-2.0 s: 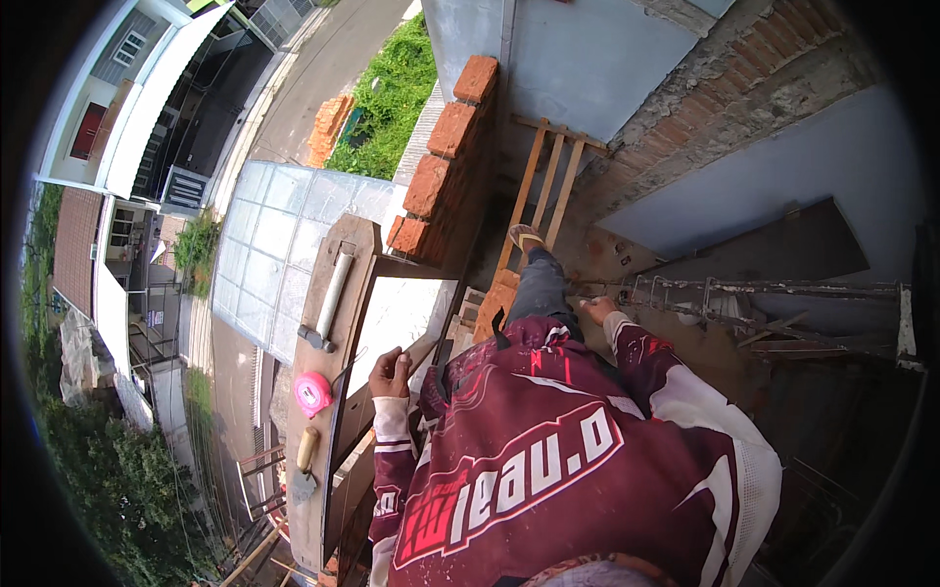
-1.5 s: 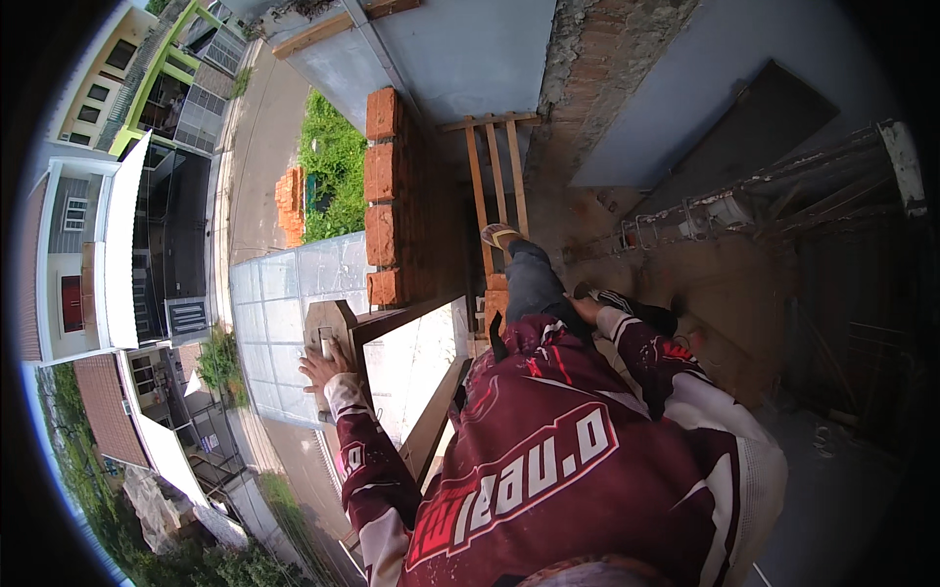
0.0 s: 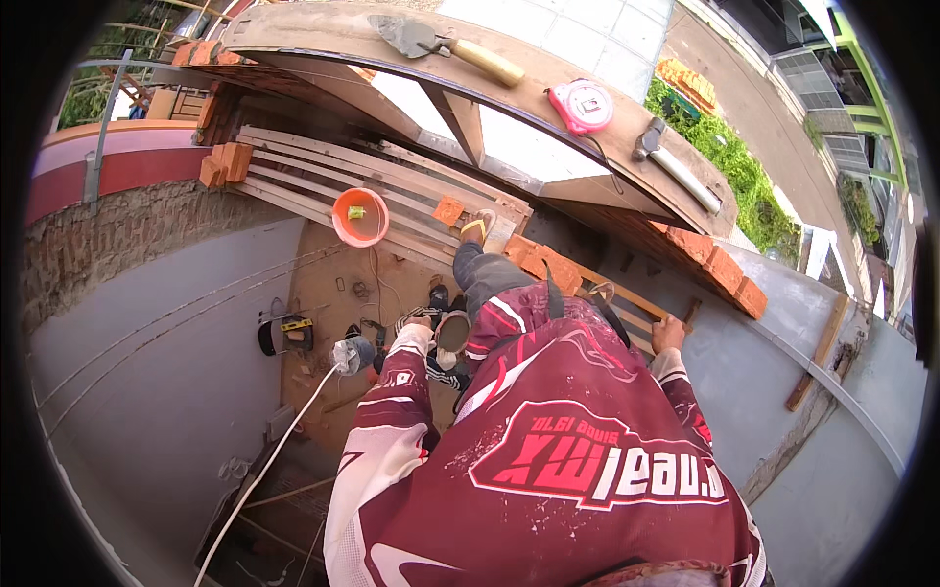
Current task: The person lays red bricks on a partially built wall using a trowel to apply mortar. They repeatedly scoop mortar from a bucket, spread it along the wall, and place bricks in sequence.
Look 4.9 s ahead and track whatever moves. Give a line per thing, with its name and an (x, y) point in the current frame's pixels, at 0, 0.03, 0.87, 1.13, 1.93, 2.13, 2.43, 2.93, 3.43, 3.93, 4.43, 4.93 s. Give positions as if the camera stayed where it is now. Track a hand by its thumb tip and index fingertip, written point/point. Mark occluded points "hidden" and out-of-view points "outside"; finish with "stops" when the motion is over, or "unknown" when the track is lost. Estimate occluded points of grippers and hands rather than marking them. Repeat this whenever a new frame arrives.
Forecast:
pink bucket of mortar: (452, 332) (452, 332) hidden hidden (600, 338) (603, 337) (615, 338) (651, 322) stops
left hand: (434, 317)/(426, 317) (433, 327)/(426, 329) (464, 335)/(461, 330) (417, 265)/(416, 264) (487, 213)/(480, 204) (487, 223)/(479, 215) (478, 232)/(468, 225) (466, 236)/(459, 229) (454, 266)/(446, 261) (478, 288)/(464, 280) (480, 304)/(460, 275) (461, 285)/(447, 265)
right hand: (655, 326)/(659, 331) (658, 317)/(661, 320) (637, 302)/(644, 289) (605, 337)/(611, 334) (599, 358)/(577, 370) (615, 351)/(606, 345) (636, 358)/(628, 356) (666, 350)/(655, 347) (664, 339)/(656, 337) (663, 340)/(667, 348) (574, 149)/(586, 117) (452, 67)/(459, 61)

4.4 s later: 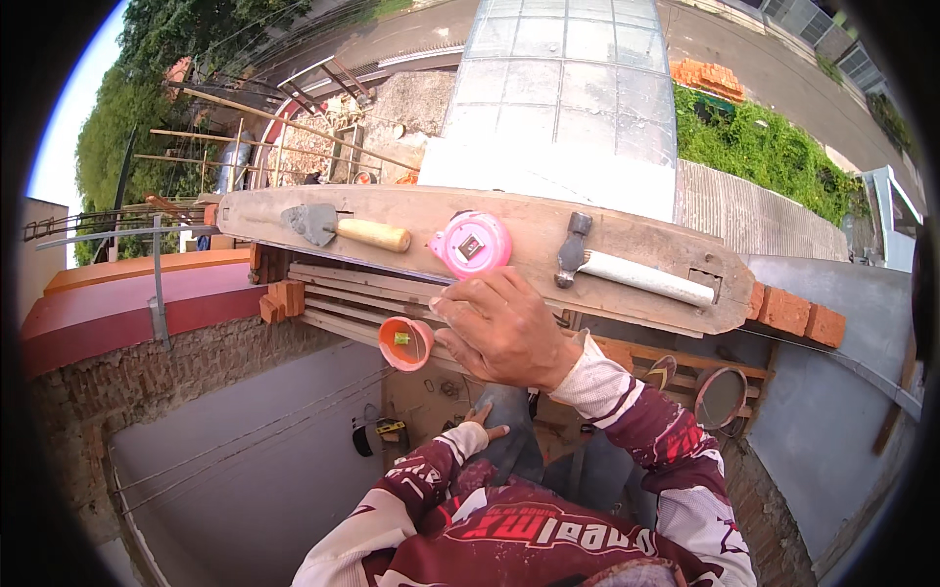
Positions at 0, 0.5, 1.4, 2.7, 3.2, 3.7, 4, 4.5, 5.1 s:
wooden-handled trowel: (341, 227) (312, 249) (738, 419) (705, 414) (706, 416) (708, 414) (710, 423) (700, 407) (707, 441)
left hand: (506, 430)/(488, 401) (485, 414)/(476, 392) (501, 407)/(500, 393) (530, 397)/(527, 390) (533, 408)/(528, 402) (535, 404)/(529, 395) (535, 412)/(529, 407) (538, 414)/(532, 406) (629, 412)/(631, 401)
right hand: (446, 333)/(438, 296) (336, 267)/(345, 252) (730, 440)/(733, 438) (697, 422)/(703, 422) (701, 422)/(701, 425) (700, 425)/(706, 423) (704, 431)/(707, 431) (695, 413)/(691, 416) (699, 450)/(696, 454)

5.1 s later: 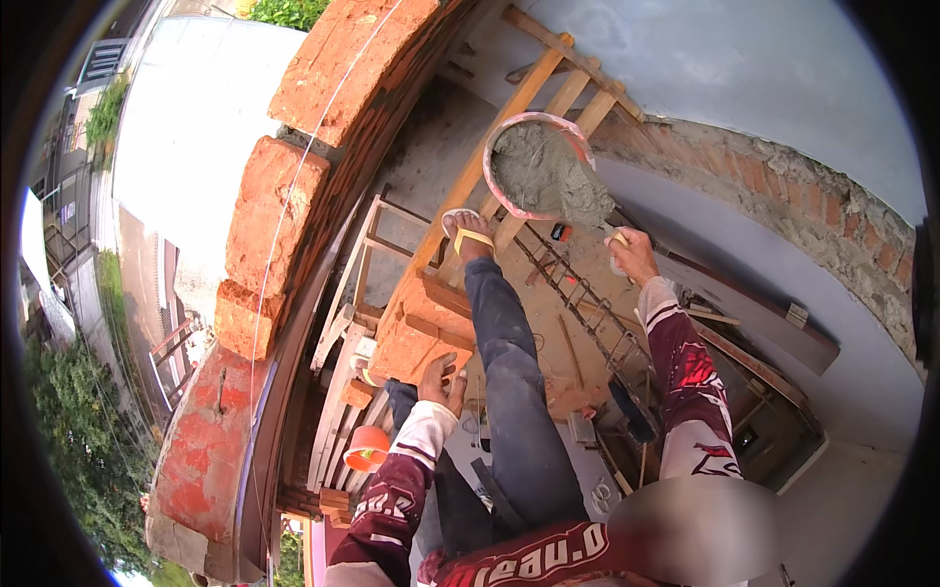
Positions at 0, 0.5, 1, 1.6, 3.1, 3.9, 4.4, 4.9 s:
pink bucket of mortar: (538, 166) (537, 168) (523, 171) stops
wooden-handled trowel: (601, 220) (613, 241) (599, 268) (597, 228) (290, 355) (320, 377) (560, 235) (555, 199)
left hand: (462, 372)/(453, 355) (588, 199)/(566, 215) (561, 180)/(543, 189) (433, 327)/(429, 329) (416, 422)/(419, 421) (415, 427)/(418, 425) (404, 430)/(408, 430) (419, 419)/(423, 419)
right hand: (607, 240)/(610, 246) (614, 260)/(613, 264) (603, 289)/(601, 288) (616, 252)/(615, 235) (330, 403)/(316, 364) (348, 418)/(335, 378) (567, 270)/(578, 252) (558, 214)/(561, 210)

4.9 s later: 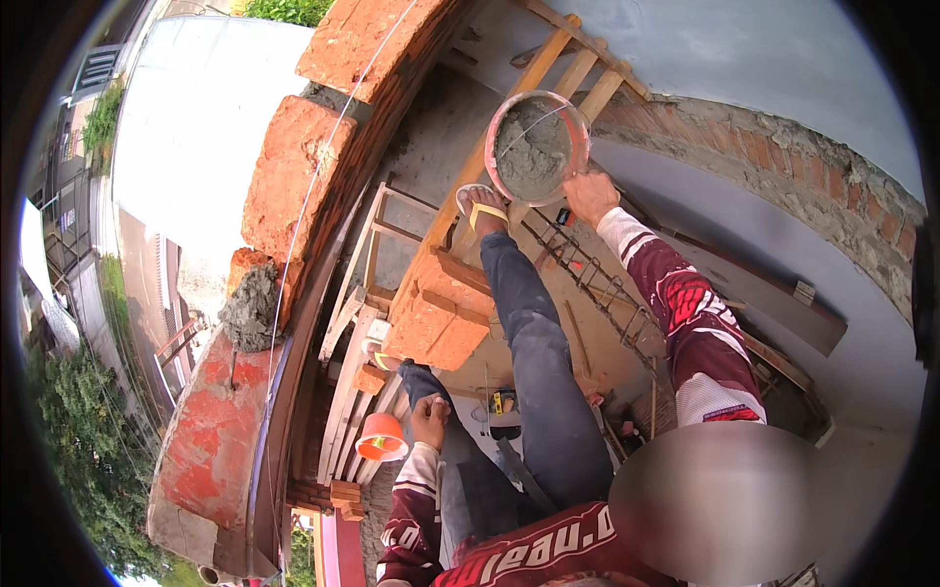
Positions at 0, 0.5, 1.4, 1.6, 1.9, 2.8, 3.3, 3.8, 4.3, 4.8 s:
wooden-handled trowel: (570, 172) (536, 187) (530, 186) (548, 186) (596, 192) (292, 210) (305, 350) (308, 280) (298, 250) (241, 296)
left hand: (437, 399)/(440, 398) (425, 399)/(428, 400) (421, 397)/(423, 397) (418, 395)/(420, 395) (436, 393)/(439, 393) (445, 401)/(448, 400) (441, 404)/(445, 404) (441, 403)/(444, 401) (440, 406)/(443, 405) (434, 412)/(438, 411)
right hand: (573, 186)/(576, 183) (537, 193)/(537, 189) (532, 188)/(531, 197) (552, 197)/(549, 201) (605, 212)/(604, 203) (346, 232)/(316, 209) (356, 389)/(339, 346) (357, 327)/(351, 279) (354, 295)/(336, 254) (275, 286)/(262, 270)

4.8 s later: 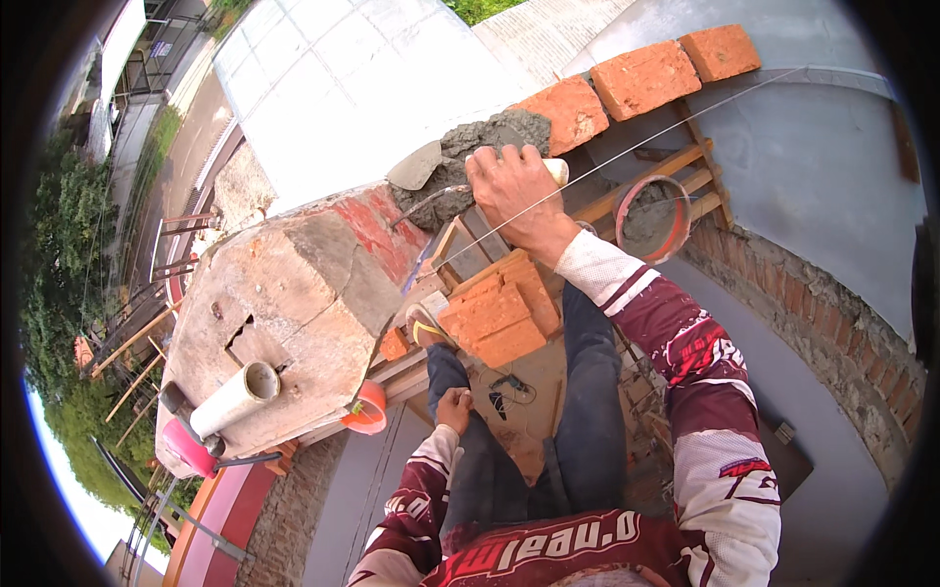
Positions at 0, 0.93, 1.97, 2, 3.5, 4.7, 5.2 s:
wooden-handled trowel: (448, 169) (478, 235) (671, 233) (663, 231) (626, 239) (650, 168) (633, 115)
left hand: (467, 391)/(468, 392) (460, 394)/(461, 395) (466, 383)/(465, 385) (466, 380)/(466, 383) (479, 368)/(476, 370) (494, 375)/(492, 379) (486, 380)/(485, 383)
right hand: (489, 181)/(488, 164) (502, 271)/(505, 249) (664, 231)/(666, 234) (655, 230)/(658, 233) (624, 239)/(621, 244) (677, 190)/(670, 174) (652, 159)/(656, 139)

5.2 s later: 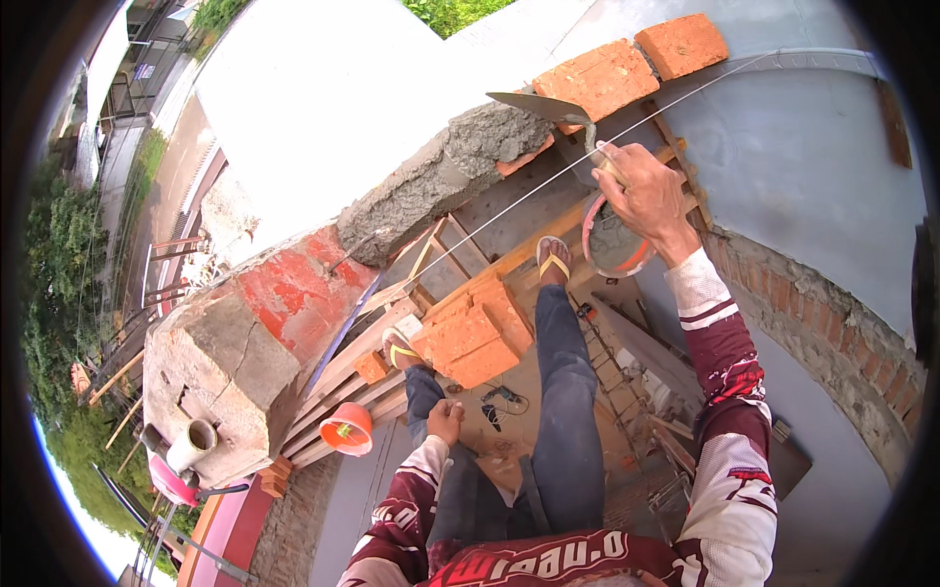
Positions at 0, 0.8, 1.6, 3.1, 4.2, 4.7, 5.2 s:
wooden-handled trowel: (577, 128) (536, 111) (551, 184) (657, 251) (613, 264) (596, 250) (623, 273)
left hand: (458, 403)/(458, 405) (449, 406)/(449, 407) (450, 401)/(449, 401) (433, 406)/(434, 408) (445, 384)/(445, 386) (446, 390)/(446, 393) (450, 385)/(451, 387)
right hand: (601, 173)/(605, 151) (546, 141)/(547, 125) (566, 229)/(583, 203) (652, 267)/(655, 267) (612, 277)/(616, 271) (598, 250)/(597, 257) (627, 277)/(620, 286)

